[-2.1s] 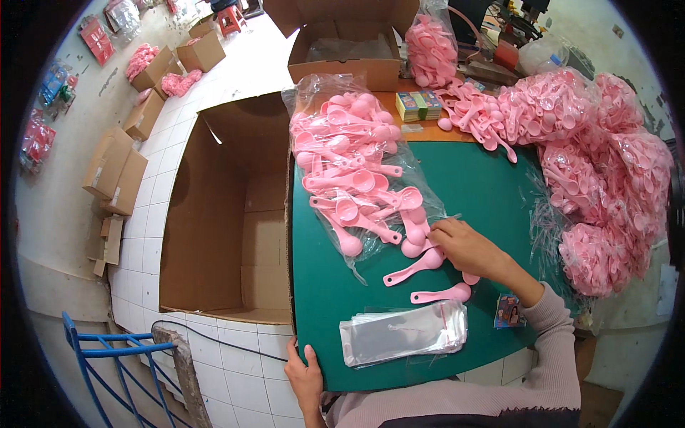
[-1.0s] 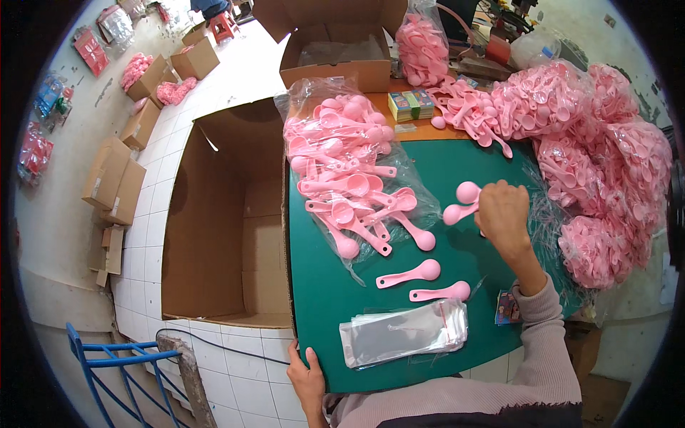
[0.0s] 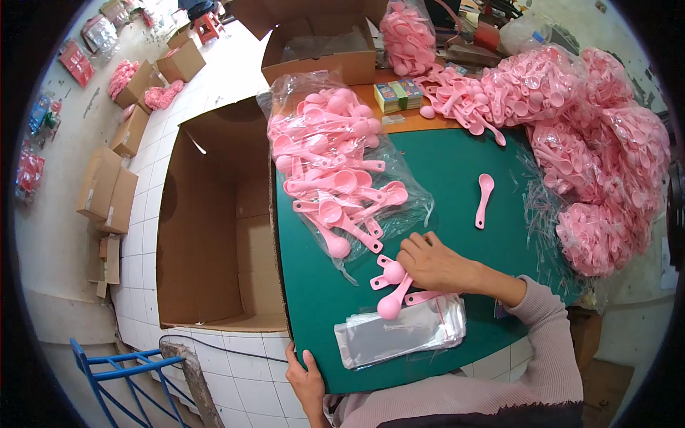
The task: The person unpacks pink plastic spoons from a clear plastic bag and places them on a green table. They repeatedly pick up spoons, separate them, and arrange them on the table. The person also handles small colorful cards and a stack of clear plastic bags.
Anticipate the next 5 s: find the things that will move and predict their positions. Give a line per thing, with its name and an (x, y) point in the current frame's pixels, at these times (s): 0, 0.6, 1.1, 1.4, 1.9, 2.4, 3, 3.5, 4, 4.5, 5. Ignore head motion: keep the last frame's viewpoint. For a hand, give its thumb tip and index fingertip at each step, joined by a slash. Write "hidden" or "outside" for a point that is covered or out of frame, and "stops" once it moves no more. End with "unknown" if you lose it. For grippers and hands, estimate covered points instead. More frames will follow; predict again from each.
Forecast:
pink plastic spoon: (430, 295) (430, 295) (430, 295) (430, 295) (437, 291) (460, 250) (478, 184) hidden hidden hidden hidden
pink plastic spoon: (484, 199) (484, 199) (484, 199) (484, 199) (484, 199) (484, 199) (489, 182) hidden hidden hidden hidden
bunch of pink spoons: (396, 287) (458, 89) hidden hidden hidden hidden hidden hidden hidden hidden hidden
pink plastic spoon: (384, 200) (384, 200) (384, 200) (382, 194) (442, 281) (461, 264) (479, 173) hidden hidden hidden hidden
pile of loose pink spoons: (460, 100) (460, 100) (460, 100) (460, 100) (460, 100) (460, 100) (460, 100) (460, 100) (459, 110) (479, 143) (501, 157)
right hand: (413, 272)/(409, 261) (468, 106)/(464, 98) (412, 228)/(400, 210) (403, 205)/(396, 192) (465, 287)/(453, 269) (471, 256)/(466, 238) (483, 203)/(492, 185) (452, 93)/(454, 71) (426, 103)/(430, 87) (446, 145)/(447, 122) (483, 161)/(474, 133)

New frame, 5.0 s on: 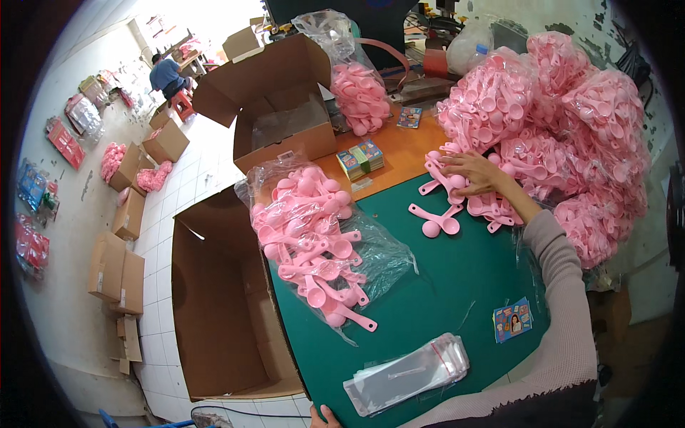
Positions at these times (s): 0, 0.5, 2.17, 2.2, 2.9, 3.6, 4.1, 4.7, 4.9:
left hand: (324, 405)/(318, 403) (324, 405)/(318, 401) (305, 402)/(309, 397) (306, 404)/(310, 400) (307, 398)/(303, 399) (200, 333)/(190, 332) (179, 336)/(176, 334) (186, 335)/(173, 328) (187, 329)/(171, 317)
right hand: (458, 196)/(443, 172) (438, 212)/(425, 195) (374, 298)/(353, 280) (375, 298)/(355, 280) (377, 297)/(359, 277) (277, 336)/(273, 329) (294, 341)/(294, 333) (295, 350)/(296, 333) (296, 351)/(295, 330)

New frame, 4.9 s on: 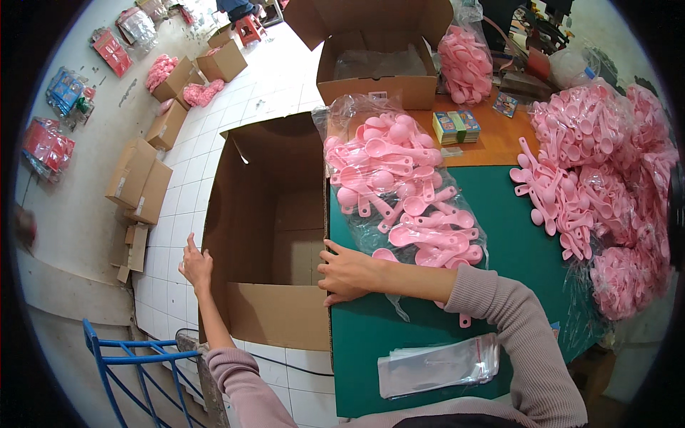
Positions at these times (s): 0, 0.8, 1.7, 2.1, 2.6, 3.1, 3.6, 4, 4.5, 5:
large open cardboard box: (268, 235) (262, 240) (261, 248) (263, 260) (263, 264) (265, 253) stops
bunch of pink spoons: hidden hidden hidden hidden hidden hidden (438, 247) (433, 245) (438, 252) (486, 239)
left hand: (205, 253)/(191, 236) (197, 250)/(189, 240) (302, 306)/(295, 303) (298, 350)/(288, 354) (299, 363)/(293, 365) (312, 361)/(309, 355) (323, 356)/(326, 351) (407, 305)/(410, 283) (390, 284)/(388, 253) (392, 283)/(390, 256)
right hand: (328, 307)/(333, 284) (330, 307)/(332, 287) (328, 299)/(332, 283) (328, 297)/(334, 282) (329, 297)/(335, 283) (320, 296)/(313, 278) (460, 272)/(459, 256) (445, 267)/(448, 222) (450, 275)/(434, 242) (481, 258)/(468, 242)

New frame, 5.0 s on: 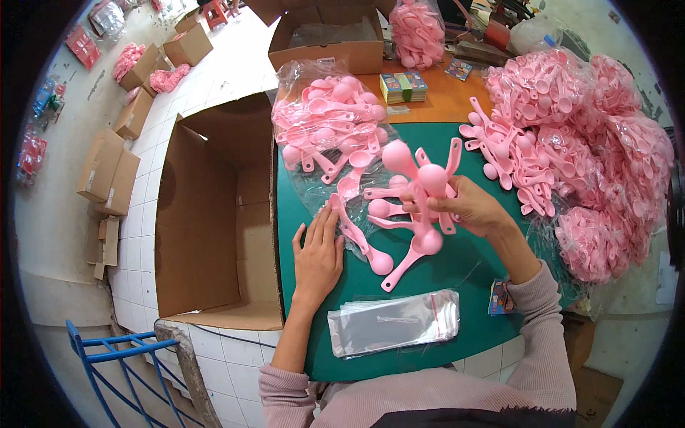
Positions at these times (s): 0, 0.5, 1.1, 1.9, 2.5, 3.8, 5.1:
bunch of pink spoons: (426, 182) (464, 182) hidden hidden hidden hidden hidden
bunch of pink spoons: (412, 238) (412, 238) (412, 238) (388, 212) (501, 179) hidden hidden
pair of pink spoons: hidden (400, 198) (400, 198) (400, 198) (400, 198) (400, 215) hidden
right hand: (423, 202)/(411, 190) (461, 199)/(453, 191) (439, 251)/(410, 227) (406, 224)/(400, 211) (492, 192)/(483, 182) (413, 236)/(404, 220) (419, 207)/(400, 196)

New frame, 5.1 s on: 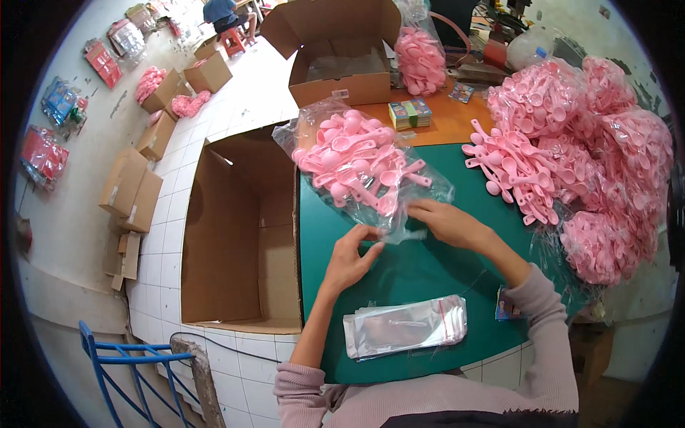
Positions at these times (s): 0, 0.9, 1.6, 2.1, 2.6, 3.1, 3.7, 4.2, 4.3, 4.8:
clear plastic bag of pink spoons: (359, 166) (360, 136) (366, 160) stops
bunch of pink spoons: hidden hidden (393, 205) (443, 204) (454, 184) hidden hidden hidden hidden hidden
bunch of pink spoons: hidden hidden hidden hidden (411, 206) (411, 206) (406, 204) (453, 198) (462, 186) (462, 194)
left hand: (379, 242)/(377, 231) (304, 108)/(307, 105) (341, 153)/(326, 140) stops
right hand: (429, 221)/(412, 212) (392, 212)/(385, 167) (405, 228)/(387, 199) (438, 212)/(430, 200) (458, 196)/(441, 200) (553, 124)/(552, 117) (403, 225)/(399, 185) (437, 206)/(422, 176) (453, 189)/(429, 164) (447, 209)/(428, 173)

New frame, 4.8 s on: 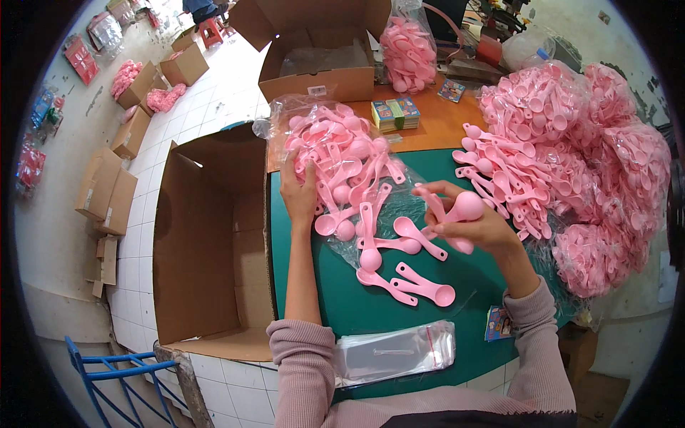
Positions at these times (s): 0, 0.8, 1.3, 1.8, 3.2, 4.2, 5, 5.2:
bunch of pink spoons: (454, 216) (472, 193) hidden hidden hidden hidden hidden hidden
bunch of pink spoons: (407, 286) (407, 286) (407, 286) (393, 293) (411, 230) (420, 224) (523, 141) hidden
left hand: (312, 161)/(298, 149) (304, 161)/(284, 146) unknown
right hand: (437, 235)/(415, 190) (478, 208)/(464, 175) (398, 270)/(383, 236) (395, 304)/(378, 245) (409, 249)/(419, 223) (414, 233)/(419, 235) (529, 140)/(530, 123) (515, 137)/(519, 117)

